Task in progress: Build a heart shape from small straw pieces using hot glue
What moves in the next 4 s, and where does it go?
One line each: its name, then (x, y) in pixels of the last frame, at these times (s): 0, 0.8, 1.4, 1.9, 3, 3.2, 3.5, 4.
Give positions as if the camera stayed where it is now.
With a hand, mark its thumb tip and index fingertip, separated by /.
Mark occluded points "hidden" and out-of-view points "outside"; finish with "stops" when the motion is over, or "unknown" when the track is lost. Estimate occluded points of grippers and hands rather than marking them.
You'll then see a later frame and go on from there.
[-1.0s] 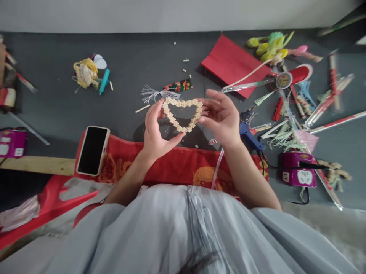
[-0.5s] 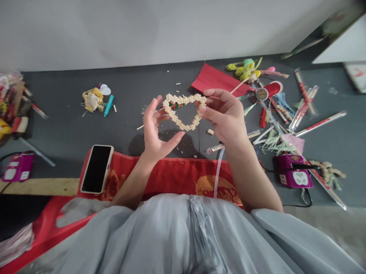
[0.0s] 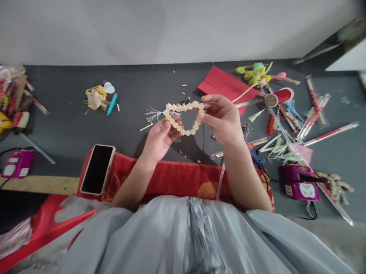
heart shape made of straw pieces: (184, 117) (184, 121) (187, 126) (187, 124) (193, 137) (192, 136) (190, 132) (185, 124)
left hand: (171, 121)/(176, 119) (176, 124)/(175, 118) (177, 128)/(178, 123) (177, 127)/(177, 121) (184, 142)/(182, 133) (184, 142)/(182, 133) (183, 138)/(182, 129) (178, 129)/(175, 122)
right hand: (196, 117)/(202, 101) (185, 123)/(181, 119) (198, 111)/(198, 115) (241, 97)/(239, 100) (193, 131)/(195, 131) (193, 129)/(195, 130) (191, 118)/(193, 121) (230, 92)/(231, 105)

